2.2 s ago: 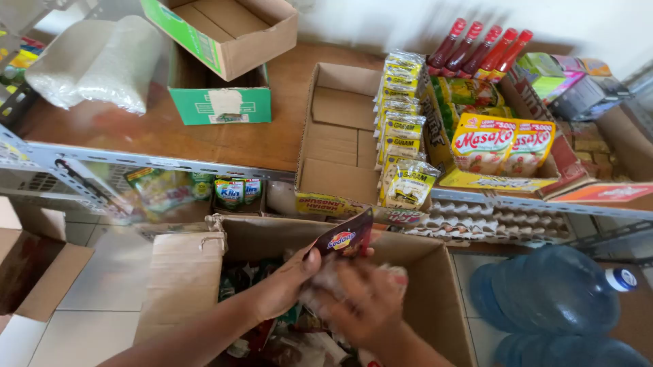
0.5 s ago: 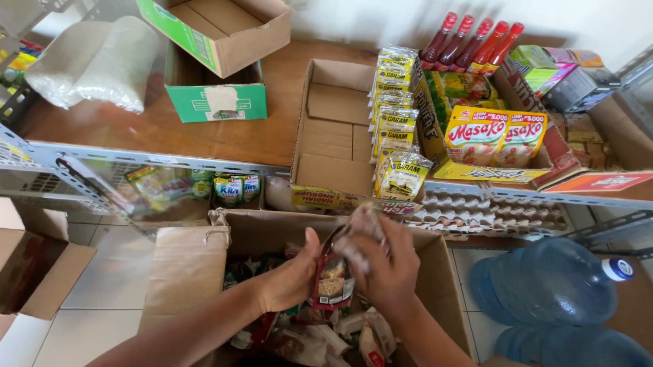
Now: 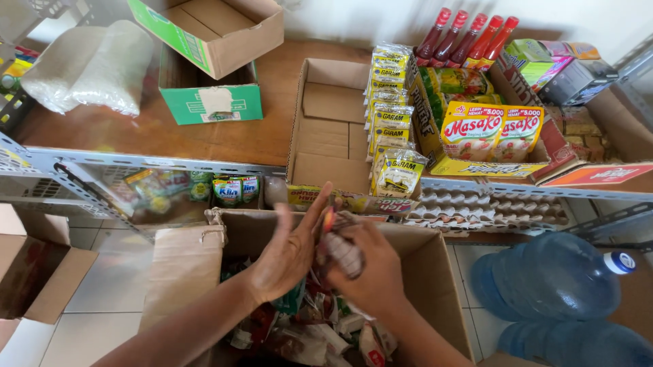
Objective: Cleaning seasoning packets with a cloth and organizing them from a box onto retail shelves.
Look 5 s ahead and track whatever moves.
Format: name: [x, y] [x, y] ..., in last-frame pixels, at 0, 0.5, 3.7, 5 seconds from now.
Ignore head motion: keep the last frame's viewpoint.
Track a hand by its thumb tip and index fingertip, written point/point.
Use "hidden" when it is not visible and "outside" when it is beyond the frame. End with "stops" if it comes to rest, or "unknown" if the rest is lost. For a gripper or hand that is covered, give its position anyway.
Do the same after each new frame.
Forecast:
red and white checkered cloth: [345, 253] [389, 235] [378, 280] [382, 237]
red Sedaap pouch: [326, 232] [332, 230] [334, 56] [327, 69]
left hand: [284, 207]/[329, 187] [318, 218]/[319, 217] [341, 69]/[346, 49] [336, 267]/[343, 265]
right hand: [331, 264]/[341, 232] [375, 237]/[385, 218] [340, 278]/[350, 259] [385, 251]/[372, 230]

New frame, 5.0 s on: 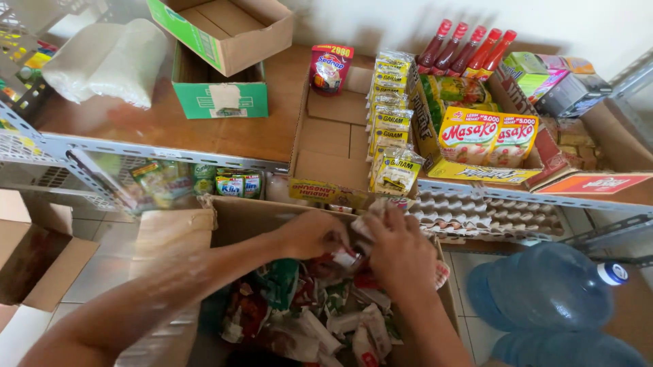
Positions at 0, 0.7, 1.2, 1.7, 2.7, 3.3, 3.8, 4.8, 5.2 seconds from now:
red and white checkered cloth: [380, 224] [381, 221] [349, 245] [348, 205] [331, 231] [328, 243] [381, 249] [390, 202] [388, 195]
red Sedaap pouch: [342, 257] [345, 207] [315, 215] [331, 207] [338, 209] [339, 196] [343, 220] [361, 221] [354, 198]
left hand: [335, 255]/[341, 252] [329, 194]/[330, 190] [308, 183]/[347, 182] [340, 165]/[362, 142] [325, 160]/[369, 151] [318, 146]/[354, 128] [328, 172]/[368, 159] [350, 212]/[373, 207] [329, 178]/[373, 189]
right hand: [382, 238]/[370, 218] [371, 227]/[376, 208] [335, 266]/[324, 255] [340, 229]/[344, 194] [334, 247]/[331, 226] [323, 259]/[313, 243] [371, 215]/[373, 191] [382, 208]/[398, 180] [371, 217]/[379, 194]

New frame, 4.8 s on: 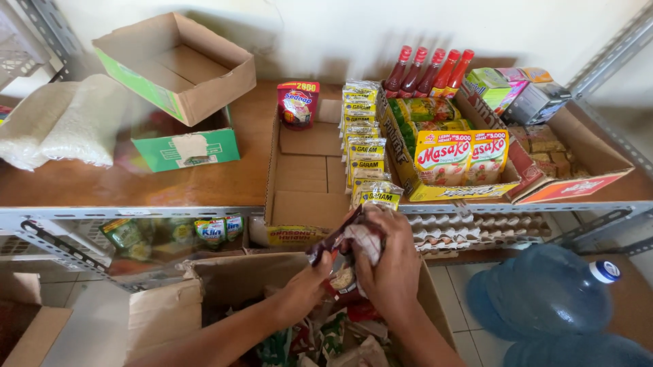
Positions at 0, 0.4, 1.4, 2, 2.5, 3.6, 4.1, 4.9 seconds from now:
red and white checkered cloth: [362, 243] [360, 234] [383, 260] [336, 282] [339, 271] [364, 280] [332, 290] [373, 254]
red Sedaap pouch: [339, 261] [327, 240] [342, 218] [334, 251] [321, 280] [305, 243] [319, 233] [332, 262]
left hand: [324, 254]/[351, 243] [298, 223]/[346, 227] [301, 216]/[313, 192] [307, 247]/[356, 234] [305, 250]/[348, 231] [264, 208]/[312, 183] [311, 245]/[317, 199] [305, 239]/[349, 249]
right hand: [355, 248]/[367, 219] [346, 258]/[351, 234] [365, 246]/[369, 232] [325, 302]/[333, 278] [330, 286]/[336, 260] [348, 254]/[352, 225] [331, 285]/[334, 262] [360, 246]/[364, 220]

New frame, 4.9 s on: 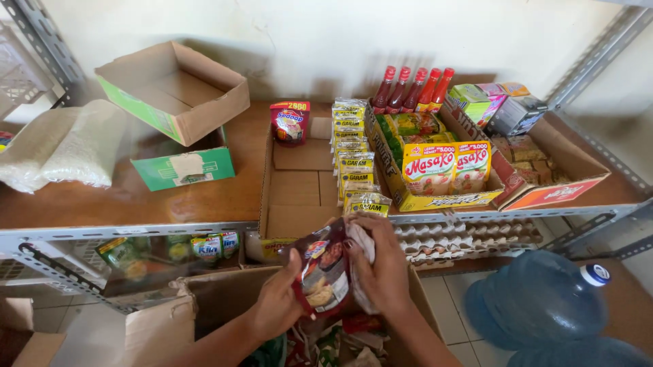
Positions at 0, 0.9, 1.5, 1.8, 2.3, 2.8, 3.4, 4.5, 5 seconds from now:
red and white checkered cloth: [361, 260] [344, 262] [345, 288] [354, 283] [349, 279] [348, 278] [350, 281] [352, 292] [354, 269]
red Sedaap pouch: [322, 270] [317, 268] [312, 153] [315, 127] [318, 120] [317, 130] [321, 123] stops
left hand: [295, 248]/[338, 257] [310, 254]/[323, 241] [312, 140]/[306, 131] [312, 112]/[313, 105] [314, 104]/[314, 100] [318, 133]/[318, 115] [326, 124]/[324, 104] [276, 108]/[291, 91] [326, 244]/[340, 233]
right hand: [348, 253]/[351, 228] [338, 267]/[338, 238] [341, 306]/[337, 268] [338, 296]/[331, 273] [332, 288]/[328, 273] [329, 286]/[326, 272] [329, 288]/[324, 275] [332, 297]/[327, 282] [357, 282]/[350, 251]

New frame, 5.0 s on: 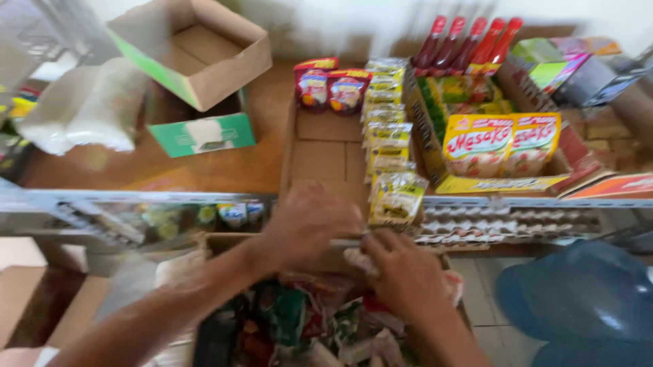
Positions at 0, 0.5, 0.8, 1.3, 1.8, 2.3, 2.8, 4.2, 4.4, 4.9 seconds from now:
red and white checkered cloth: [367, 261] [378, 251] [368, 258] [366, 263] [380, 302] [357, 316] [371, 293] [351, 264] [318, 281] [380, 258]
red Sedaap pouch with yellow top strip: hidden hidden hidden [248, 366] [333, 275] [324, 241] [331, 242] [334, 238] [321, 216] [343, 241]
left hand: [336, 236]/[352, 225] [310, 315]/[323, 309] [274, 364]/[294, 355] [256, 343]/[257, 339] [313, 286]/[309, 285] [335, 207]/[326, 203] [286, 215]/[342, 211] [308, 241]/[348, 230] [299, 232]/[340, 227] [322, 245]/[353, 250]
right hand: [370, 275]/[365, 241] [366, 254]/[373, 236] [359, 260]/[363, 241] [354, 267]/[357, 246] [349, 278]/[350, 248] [348, 283]/[335, 246] [355, 254]/[353, 237] [347, 265]/[351, 243] [327, 283]/[330, 259] [369, 267]/[372, 245]

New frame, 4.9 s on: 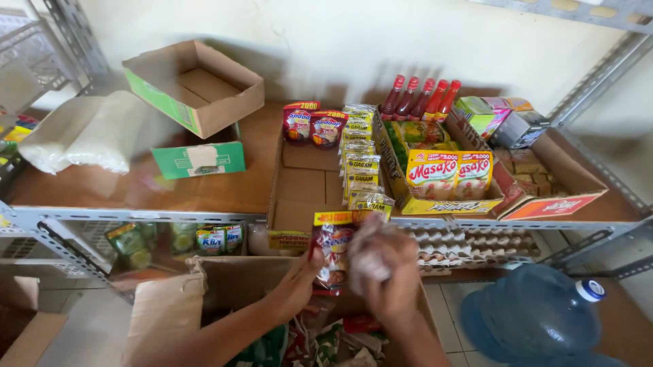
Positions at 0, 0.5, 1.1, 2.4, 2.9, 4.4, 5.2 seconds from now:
red and white checkered cloth: [369, 253] [319, 281] [361, 305] [343, 269] [348, 317] [346, 297] [380, 311]
red Sedaap pouch with yellow top strip: [335, 250] [318, 226] [333, 239] [321, 244] [306, 229] [305, 133] [310, 136]
left hand: [317, 252]/[342, 260] [299, 237]/[335, 245] [308, 231]/[310, 211] [294, 222]/[341, 228] [268, 213]/[297, 186] [299, 120]/[299, 114] [318, 311]/[338, 311]
right hand: [360, 262]/[364, 240] [327, 288]/[323, 273] [347, 265]/[350, 239] [344, 276]/[342, 254] [345, 260]/[345, 238] [346, 313]/[344, 285] [360, 291]/[361, 280]

